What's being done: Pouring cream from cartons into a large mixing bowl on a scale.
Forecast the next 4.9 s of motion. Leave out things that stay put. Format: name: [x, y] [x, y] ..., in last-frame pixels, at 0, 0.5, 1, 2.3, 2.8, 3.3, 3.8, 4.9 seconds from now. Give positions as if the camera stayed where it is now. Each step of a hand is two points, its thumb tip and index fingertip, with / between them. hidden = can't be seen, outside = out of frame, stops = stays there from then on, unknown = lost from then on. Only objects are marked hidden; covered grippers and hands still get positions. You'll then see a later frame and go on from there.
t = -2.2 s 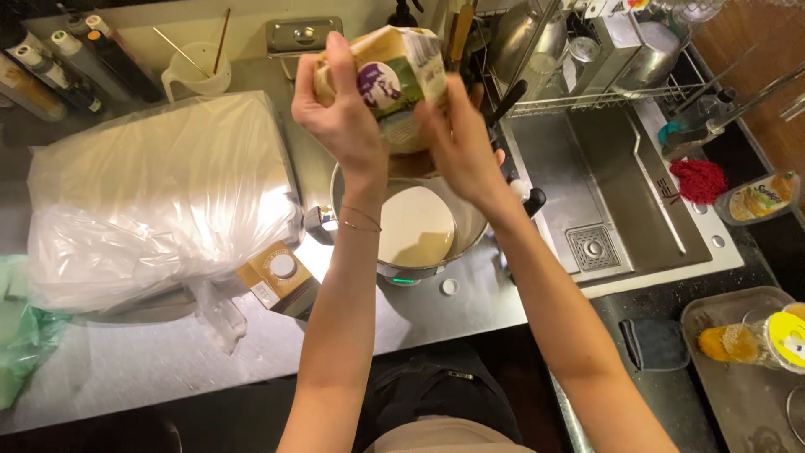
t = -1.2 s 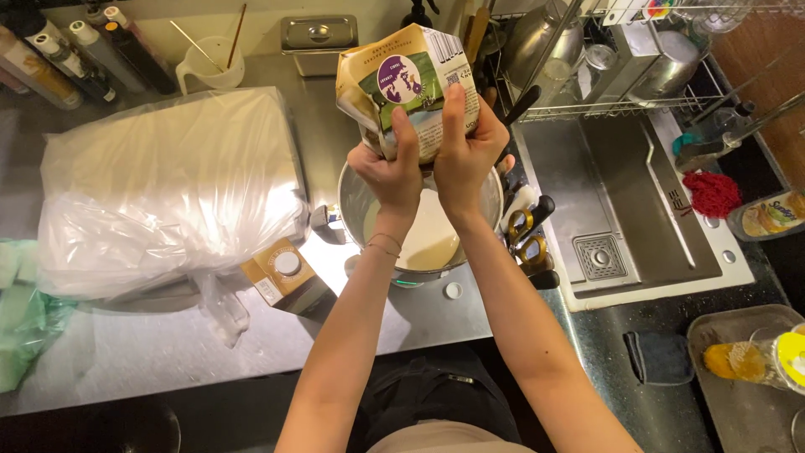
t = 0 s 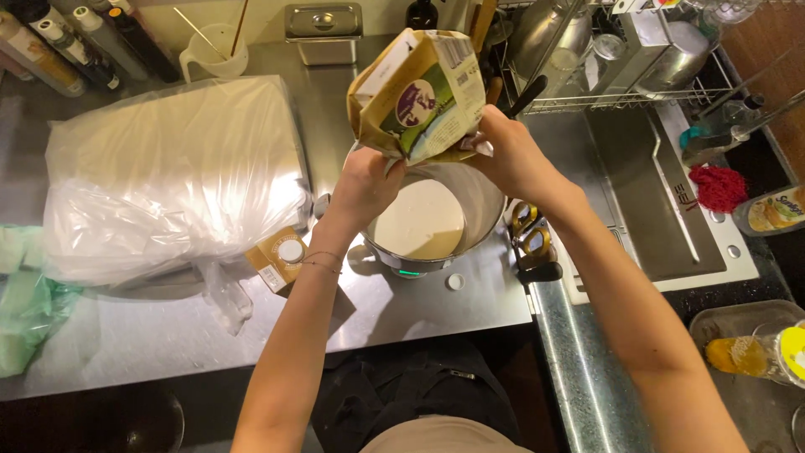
flattened cream carton: [419, 98] [423, 132] [430, 131] [436, 128] [427, 120] [433, 145] [417, 99] [424, 102]
left hand: [404, 164]/[403, 156] [411, 162]/[413, 138] [421, 153]/[424, 132] [412, 166]/[420, 152] [406, 105]/[400, 95] [421, 112]/[414, 131] [387, 50]/[396, 74] [411, 117]/[417, 121]
right hand: [457, 161]/[454, 120] [456, 154]/[471, 131] [468, 149]/[478, 129] [452, 161]/[454, 145] [446, 179]/[461, 124] [446, 96]/[451, 123] [448, 111]/[448, 118] [504, 103]/[476, 142]

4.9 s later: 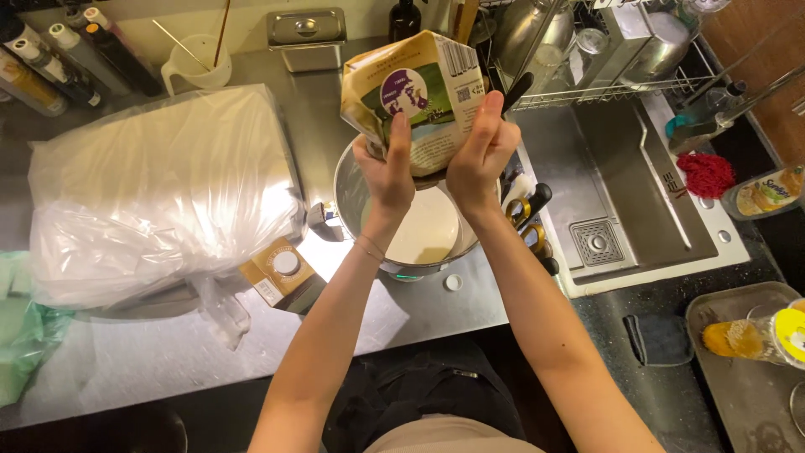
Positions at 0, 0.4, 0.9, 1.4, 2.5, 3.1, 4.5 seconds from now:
flattened cream carton: [415, 103] [431, 92] [420, 127] [418, 146] [461, 112] [469, 110] [474, 131]
left hand: [402, 120]/[408, 122] [429, 173]/[425, 144] [404, 190]/[407, 166] [416, 203]/[422, 160] [434, 186]/[441, 157] [432, 175]/[442, 154] [417, 165]/[454, 116]
right hand: [495, 102]/[469, 141] [521, 88]/[489, 126] [498, 82]/[480, 117] [481, 90]/[472, 128] [477, 59]/[459, 96] [514, 90]/[486, 91] [519, 88]/[488, 105]

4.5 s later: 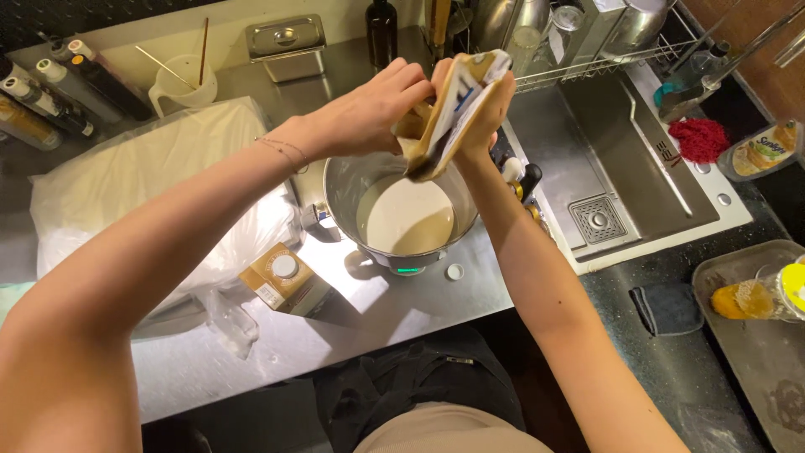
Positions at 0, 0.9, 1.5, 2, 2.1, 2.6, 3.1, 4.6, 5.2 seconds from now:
flattened cream carton: [450, 113] [409, 125] [404, 128] [407, 132] [397, 141] [411, 69] [401, 64] [415, 87] [401, 93]
left hand: [400, 153]/[429, 100] [414, 176]/[422, 121] [418, 185]/[423, 121] [409, 166]/[415, 112] [409, 179]/[417, 134] [392, 141]/[398, 122] [382, 145]/[388, 110] [384, 55]/[380, 63] [368, 56]/[370, 77]
right hand: [489, 65]/[461, 86] [454, 91]/[442, 91] [459, 87]/[446, 97] [454, 89]/[448, 95] [446, 97]/[438, 102] [474, 61]/[451, 44] [431, 149]/[421, 117] [434, 77]/[431, 71] [426, 21]/[418, 52]

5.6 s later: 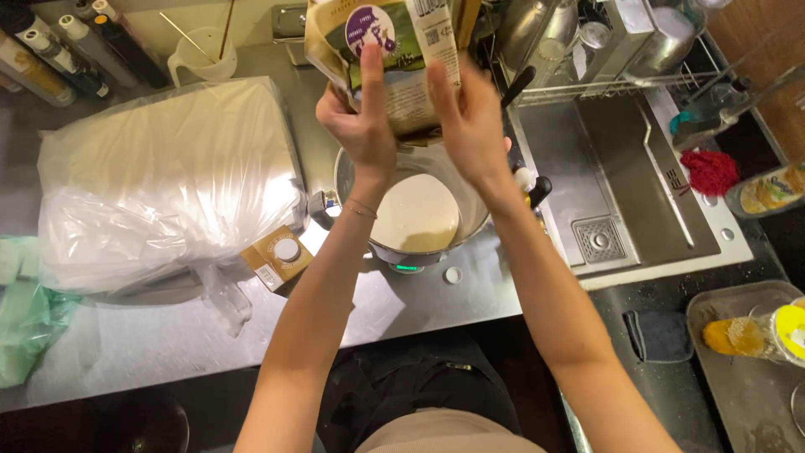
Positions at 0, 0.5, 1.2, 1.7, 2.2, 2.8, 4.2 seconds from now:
flattened cream carton: [392, 63] [413, 71] [454, 88] [460, 77] [419, 68] [441, 58] [438, 85]
left hand: [384, 62]/[389, 62] [390, 67]/[400, 63] [434, 75]/[438, 71] [437, 164]/[448, 124] [391, 143]/[404, 122] [408, 142]/[413, 118] [401, 159]/[409, 134]
right hand: [449, 60]/[440, 77] [457, 91]/[449, 115] [496, 109]/[493, 97] [523, 102]/[505, 82] [422, 138]/[424, 111] [432, 125]/[425, 114] [422, 165]/[423, 127]

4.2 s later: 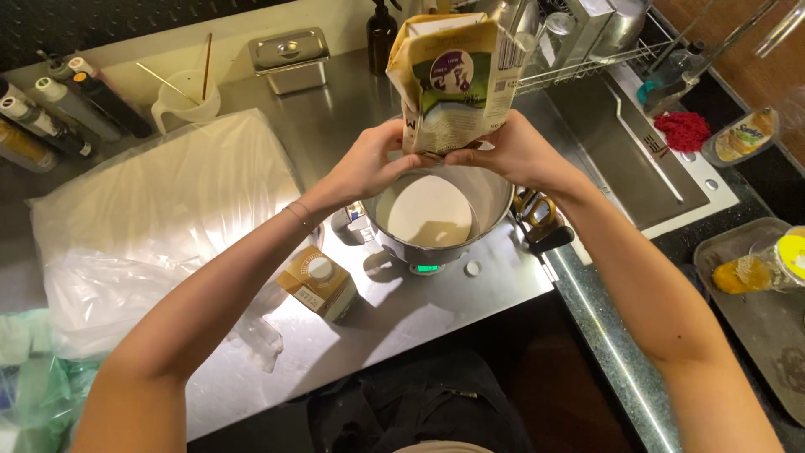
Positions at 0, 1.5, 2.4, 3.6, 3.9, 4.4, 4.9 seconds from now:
flattened cream carton: [453, 86] [478, 65] [471, 130] [499, 140] [532, 145] outside outside
small white screw cap: [473, 268] [473, 268] [473, 268] [476, 266] [489, 275] outside outside
left hand: [426, 162]/[429, 138] [434, 129]/[426, 118] [399, 174]/[390, 130] [477, 275]/[471, 247] [501, 282]/[494, 267] outside outside
right hand: [450, 163]/[443, 128] [450, 121]/[455, 106] [476, 167]/[480, 166] [501, 154]/[494, 155] [571, 166]/[556, 159] outside outside

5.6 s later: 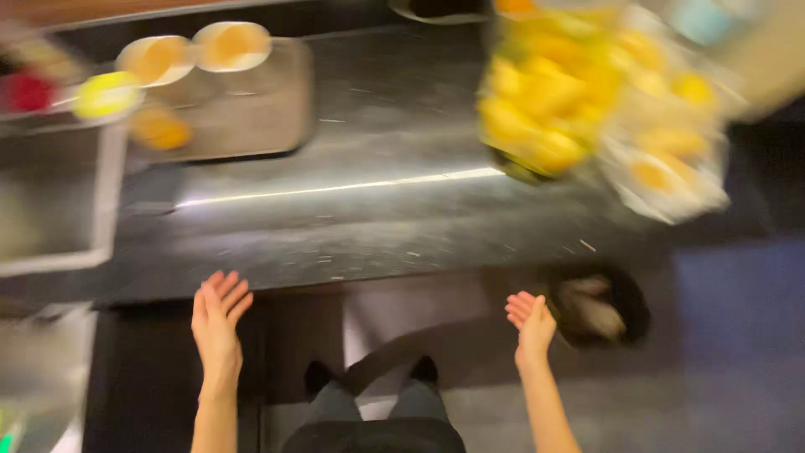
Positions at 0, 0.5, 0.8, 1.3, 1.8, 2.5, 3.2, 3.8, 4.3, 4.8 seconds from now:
drink cup with yellow cartoon lid: [130, 111] [130, 111] [130, 111] [130, 111] [119, 88] outside outside [207, 82] [128, 140] hidden
left hand: [208, 287]/[221, 275] [94, 176]/[80, 178] [135, 166]/[93, 162] [118, 212]/[61, 198] [83, 236]/[31, 233] [123, 152]/[86, 128] [99, 192]/[84, 184] [38, 376]/[25, 373] outside outside
right hand: [540, 298]/[520, 294] [224, 176]/[204, 182] [165, 168]/[168, 170] [151, 173]/[164, 155] [83, 105]/[123, 49] outside outside [192, 98]/[205, 40] [128, 221]/[108, 207] outside

